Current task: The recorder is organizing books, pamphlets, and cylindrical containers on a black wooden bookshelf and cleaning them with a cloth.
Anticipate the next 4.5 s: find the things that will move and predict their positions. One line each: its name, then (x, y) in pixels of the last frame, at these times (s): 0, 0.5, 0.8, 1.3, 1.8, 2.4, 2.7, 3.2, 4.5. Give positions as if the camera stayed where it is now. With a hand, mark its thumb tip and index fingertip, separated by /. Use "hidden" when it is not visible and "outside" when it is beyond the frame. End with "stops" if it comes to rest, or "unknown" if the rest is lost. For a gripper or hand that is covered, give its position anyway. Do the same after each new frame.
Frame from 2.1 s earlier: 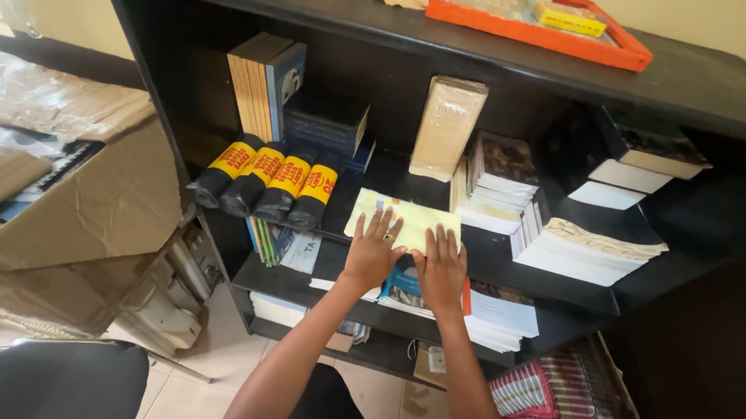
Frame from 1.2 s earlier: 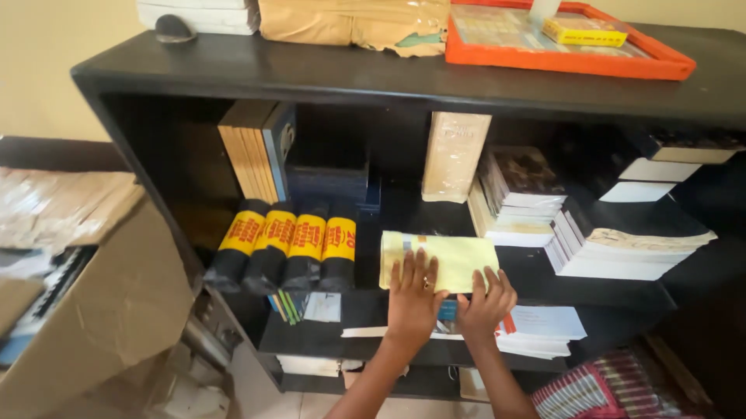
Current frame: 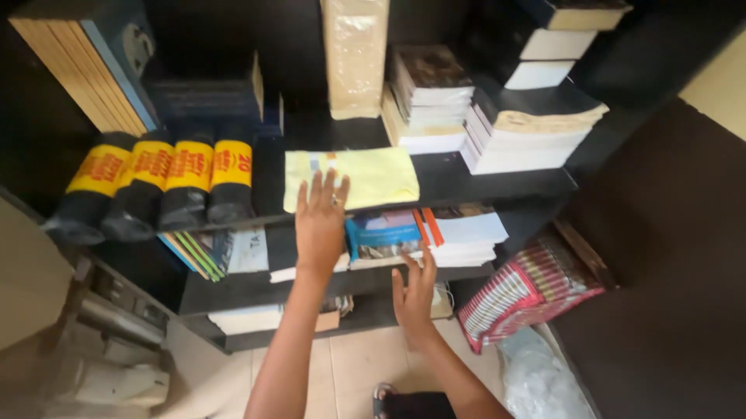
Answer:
stack of forest-cover books with orange spines: (464, 225) (464, 225) (464, 225) (454, 223) (457, 222) (455, 221) (459, 225) (460, 239) (462, 289)
left hand: (332, 210)/(343, 177) (358, 232)/(347, 188) (403, 255)/(403, 247) (426, 231)/(412, 237) (433, 227)/(419, 237) (427, 223)/(425, 229) (434, 230)/(426, 242) (436, 266)/(434, 271) (443, 304)/(438, 296)
right hand: (397, 271)/(406, 257) (438, 294)/(441, 289) (446, 268)/(444, 264) (462, 241)/(454, 247) (473, 238)/(448, 252) (474, 235)/(451, 242) (451, 236)/(449, 238) (486, 264)/(466, 266) (484, 305)/(469, 313)

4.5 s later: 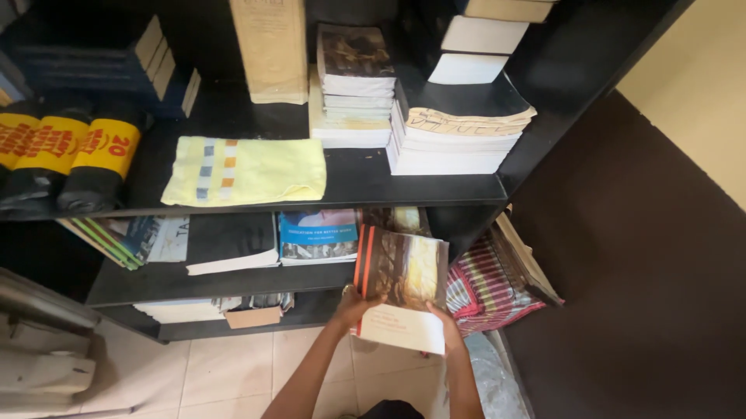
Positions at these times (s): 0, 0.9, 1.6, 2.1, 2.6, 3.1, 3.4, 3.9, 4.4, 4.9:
stack of forest-cover books with orange spines: (401, 285) (273, 339) outside outside outside outside outside outside hidden hidden
left hand: (385, 299)/(382, 290) (248, 371)/(235, 357) outside outside outside outside outside (212, 358)/(196, 344) (350, 282)/(351, 277) (370, 254)/(370, 252)
right hand: (429, 302)/(415, 308) (320, 346)/(319, 323) outside outside outside outside (145, 372)/(146, 373) (357, 275)/(351, 276) (410, 262)/(404, 261) (417, 257)/(411, 255)

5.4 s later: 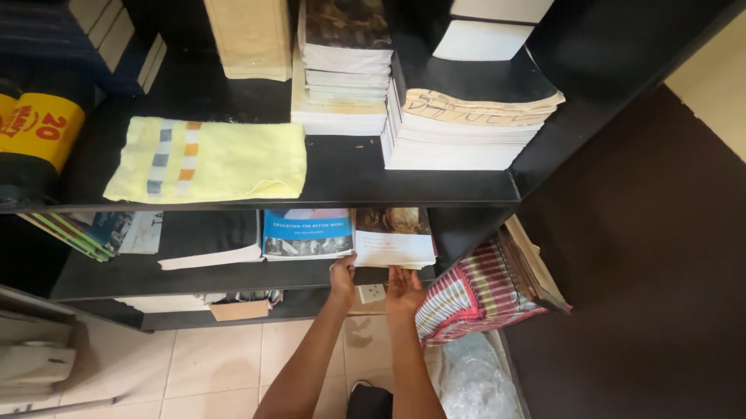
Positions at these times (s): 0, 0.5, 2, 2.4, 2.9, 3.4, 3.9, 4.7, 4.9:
stack of forest-cover books with spiral binding: (394, 236) (395, 237) (400, 237) (401, 255) (393, 279) (394, 318) (376, 329) (148, 396) outside
left hand: (354, 255)/(352, 256) (355, 246)/(353, 250) (378, 252)/(379, 253) (381, 282)/(381, 279) (369, 322)/(369, 315) (369, 364)/(369, 356) (336, 402)/(345, 386) outside outside
right hand: (415, 271)/(407, 263) (418, 273)/(404, 266) (430, 260)/(414, 250) (456, 286)/(432, 269) (451, 295)/(435, 303) (430, 326)/(420, 322) (415, 339)/(415, 310) (178, 417)/(183, 369) outside/(89, 416)

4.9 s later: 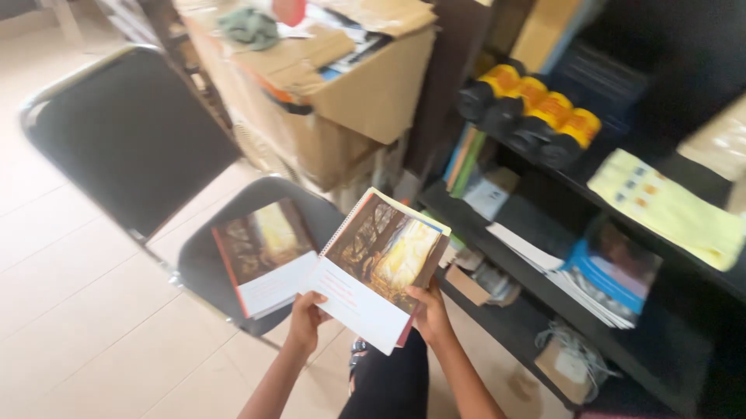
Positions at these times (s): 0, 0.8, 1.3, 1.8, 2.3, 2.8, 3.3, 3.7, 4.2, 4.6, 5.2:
stack of forest-cover books with spiral binding: (375, 268) (287, 252) (282, 257) (270, 254) (251, 243) (251, 243) (251, 243) hidden hidden hidden hidden
stack of blue-cover booklets: (608, 274) (608, 274) (608, 274) (608, 274) (608, 274) (608, 274) (608, 274) (608, 274) (608, 274) (608, 248) (615, 245)
left hand: (321, 298)/(331, 285) (211, 261)/(217, 262) (208, 261)/(220, 266) (208, 261)/(181, 265) (341, 257)/(333, 240) (459, 276)/(461, 264) (531, 294)/(533, 290) (516, 263)/(518, 265) (520, 253)/(526, 253) stops
right hand: (411, 289)/(416, 265) (292, 274)/(299, 261) (287, 275)/(292, 280) (330, 260)/(332, 273) (413, 248)/(405, 257) (536, 288)/(527, 288) (601, 315)/(592, 312) (607, 321)/(586, 318) (602, 321)/(586, 309) (601, 319)/(587, 303) (612, 304)/(593, 294)

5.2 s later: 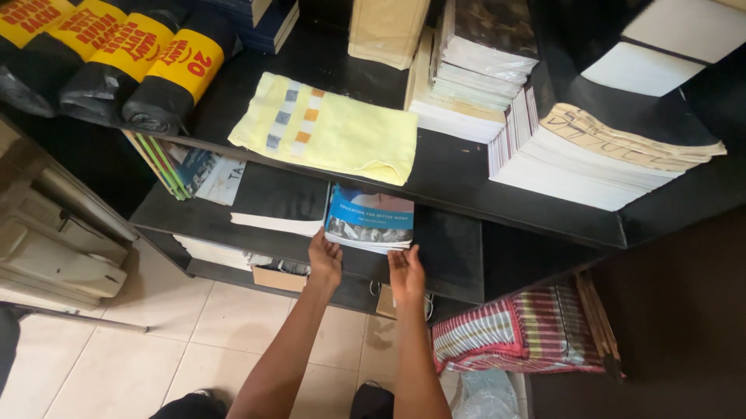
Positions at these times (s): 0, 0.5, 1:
right hand: (421, 250)/(404, 246) (400, 250)/(400, 247) (410, 255)/(409, 253)

